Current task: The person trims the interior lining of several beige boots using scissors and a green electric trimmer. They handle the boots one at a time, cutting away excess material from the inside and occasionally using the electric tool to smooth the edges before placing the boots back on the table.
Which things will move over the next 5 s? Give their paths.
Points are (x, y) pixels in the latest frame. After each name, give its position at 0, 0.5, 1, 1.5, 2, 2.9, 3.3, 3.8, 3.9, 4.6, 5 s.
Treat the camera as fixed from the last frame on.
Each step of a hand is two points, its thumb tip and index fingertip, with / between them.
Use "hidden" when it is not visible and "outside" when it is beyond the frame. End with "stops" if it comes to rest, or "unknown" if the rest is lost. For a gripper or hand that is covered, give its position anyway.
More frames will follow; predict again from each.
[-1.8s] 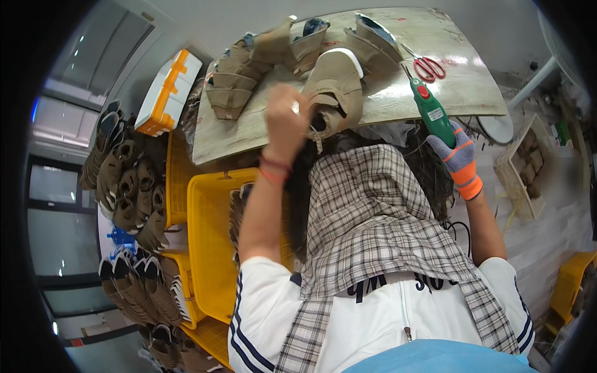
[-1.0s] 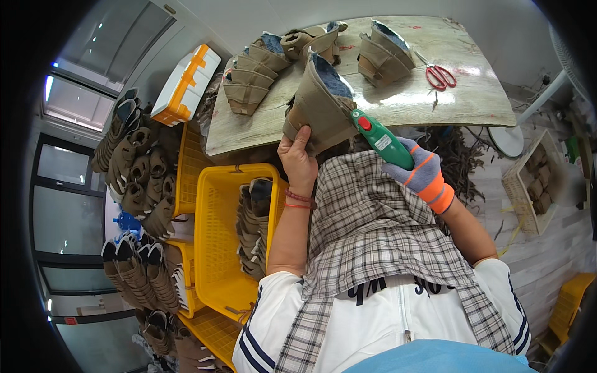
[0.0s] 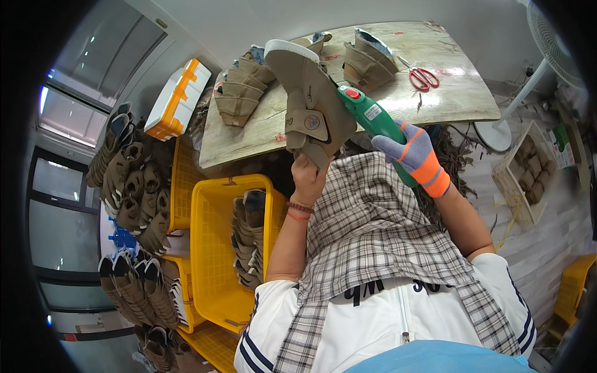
green electric trimmer: (372, 116) (395, 102) (388, 147) (377, 147) (370, 147) (355, 123) (366, 108) (426, 118) (432, 126) (380, 131) (360, 133)
beige boot upper: (311, 101) (306, 121) (283, 137) (285, 139) (284, 141) (287, 110) (301, 89) (302, 42) (351, 29) stops
beige boot upper: (367, 68) (367, 68) (367, 68) (367, 68) (367, 68) (367, 68) (367, 68) (367, 68) (369, 66) (311, 89) (299, 106)
left hand: (330, 160)/(327, 156) (296, 156)/(290, 145) (227, 143)/(242, 132) (238, 140)/(250, 132) (242, 144)/(254, 132) (291, 144)/(284, 129) (318, 143)/(314, 133) (326, 69)/(319, 71) (358, 74)/(359, 81) (294, 114)/(287, 103) (298, 132)/(289, 121)
right hand: (375, 141)/(378, 132) (396, 127)/(401, 115) (399, 166)/(403, 135) (388, 166)/(392, 136) (383, 166)/(382, 135) (366, 153)/(366, 116) (370, 136)/(373, 109) (422, 137)/(428, 129) (427, 141)/(433, 134) (382, 152)/(393, 129) (362, 159)/(371, 131)

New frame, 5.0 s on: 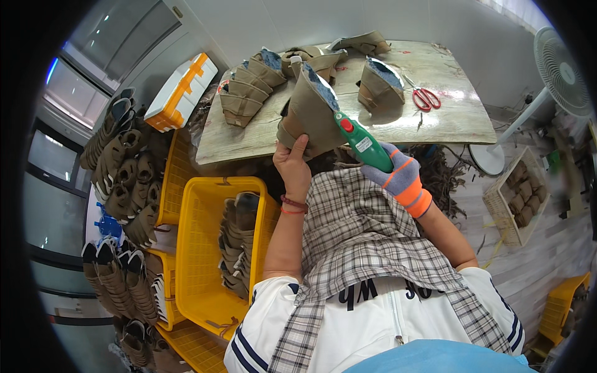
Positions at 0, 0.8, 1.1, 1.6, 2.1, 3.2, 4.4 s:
green electric trimmer: (364, 145) (378, 118) (394, 111) (387, 159) (379, 159) (390, 142) (372, 152)
beige boot upper: (312, 112) (320, 107) (327, 127) (291, 136) (297, 137) (293, 133) (305, 107)
left hand: (303, 138)/(296, 125) (321, 166)/(324, 161) (308, 159)/(307, 150) (237, 134)/(244, 124) (251, 133)/(261, 123) (242, 129)/(249, 122) (258, 104)/(267, 94)
right hand: (363, 170)/(374, 145) (378, 146)/(381, 136) (391, 140)/(396, 126) (396, 181)/(402, 152) (387, 177)/(393, 153) (393, 165)/(401, 136) (381, 174)/(384, 143)

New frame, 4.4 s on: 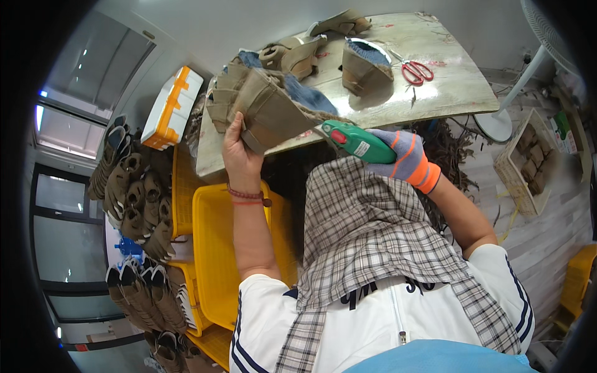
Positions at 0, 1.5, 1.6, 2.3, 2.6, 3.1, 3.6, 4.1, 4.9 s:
green electric trimmer: (358, 143) (377, 136) (378, 133) (389, 106) (403, 102) (386, 149) (377, 149) (360, 141) (402, 87)
beige boot upper: (275, 111) (285, 34) stops
beige boot upper: (367, 68) (317, 92) (316, 90) (329, 93) (324, 116) (282, 136) (288, 134) (281, 126) (268, 108)
left hand: (232, 116)/(240, 104) (321, 121)/(317, 112) (325, 124)/(322, 118) (344, 150)/(341, 145) (290, 142)/(298, 128) (236, 137)/(248, 124) (246, 134)/(259, 124) (241, 135)/(249, 121) (270, 134)/(270, 122)
right hand: (371, 164)/(369, 131) (378, 158)/(391, 130) (377, 157)/(390, 129) (388, 131)/(391, 119) (402, 126)/(408, 111) (399, 165)/(401, 134) (390, 163)/(390, 135) (375, 157)/(374, 125) (403, 104)/(418, 90)

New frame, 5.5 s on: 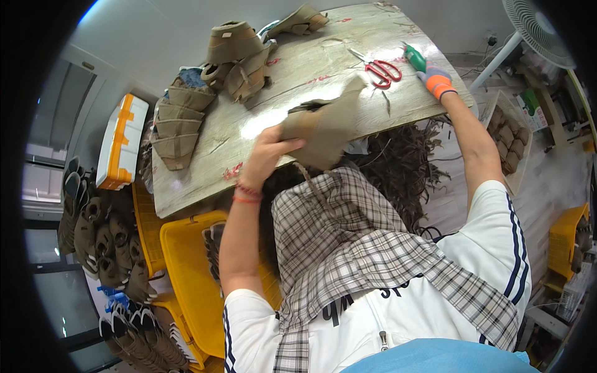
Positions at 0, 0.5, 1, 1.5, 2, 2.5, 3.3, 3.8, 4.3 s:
green electric trimmer: (415, 59) (423, 68) stops
red-handled scissors: (378, 70) (368, 71) (354, 169) (305, 256) (314, 252) (307, 264) (318, 221) (305, 149) (337, 106)
beige boot upper: (323, 128) (296, 172) (303, 255) (292, 259) (302, 267) (300, 266) (306, 254) (233, 239) (238, 129)
left hand: (301, 145)/(308, 130) (236, 188)/(248, 176) (248, 260)/(261, 254) (265, 279)/(274, 275) (277, 286)/(279, 276) (278, 285)/(280, 275) (264, 271)/(271, 262) (225, 278)/(220, 261) (221, 169)/(221, 173)
right hand: (418, 71)/(427, 62) (370, 73)/(378, 71) (368, 148)/(373, 133) (322, 251)/(322, 238) (334, 249)/(328, 234) (327, 253)/(322, 246) (346, 209)/(344, 197) (336, 144)/(333, 129) (355, 105)/(363, 96)

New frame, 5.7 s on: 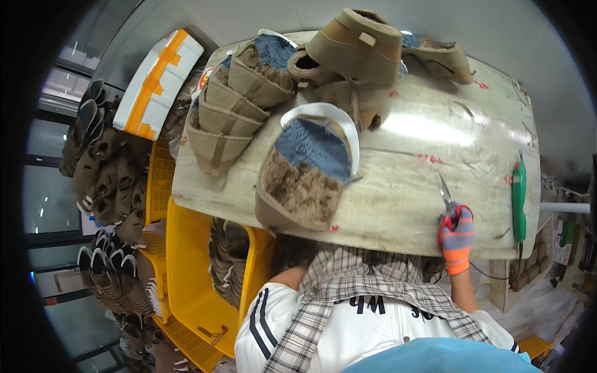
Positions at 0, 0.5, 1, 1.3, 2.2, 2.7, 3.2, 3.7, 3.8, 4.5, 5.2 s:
red-handled scissors: (451, 206) (450, 190) (452, 187) (451, 189) (440, 254) (430, 285) (350, 292) (359, 281) (363, 282) (379, 285) (409, 268)
beige boot upper: (264, 68) (264, 68) (264, 68) (275, 60) (333, 255) (339, 258) (329, 256) (334, 258) (334, 258) (335, 254) (312, 274)
left hand: (307, 268)/(306, 268) (211, 217)/(214, 210) (207, 147)/(200, 147) (288, 68)/(274, 40) (265, 284)/(275, 275) (280, 284)/(294, 274) (280, 282)/(291, 276) (282, 283)/(294, 273) (282, 283)/(294, 273) (279, 279)/(289, 272) (286, 310)/(290, 295)
right hand: (449, 218)/(455, 209) (446, 204)/(456, 196) (449, 201)/(459, 192) (446, 203)/(459, 193) (426, 269)/(436, 253) (430, 291)/(402, 297) (366, 297)/(371, 286) (371, 288)/(375, 277) (373, 292)/(378, 278) (387, 291)/(392, 278) (399, 275)/(408, 257)

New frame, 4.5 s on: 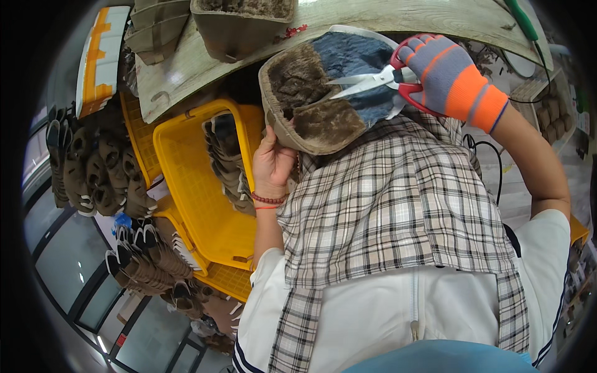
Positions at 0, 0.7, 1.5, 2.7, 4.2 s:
red-handled scissors: (387, 77) (414, 44) (436, 48) (450, 120) (446, 109)
beige boot upper: (329, 90) (300, 101) (393, 96) hidden (399, 90)
left hand: (266, 129)/(275, 116) (264, 132)/(265, 113) (403, 132)/(385, 93) unknown
right hand: (402, 83)/(399, 62) (405, 53)/(407, 35) (423, 60)/(428, 57) (466, 141)/(479, 118) (469, 131)/(478, 105)

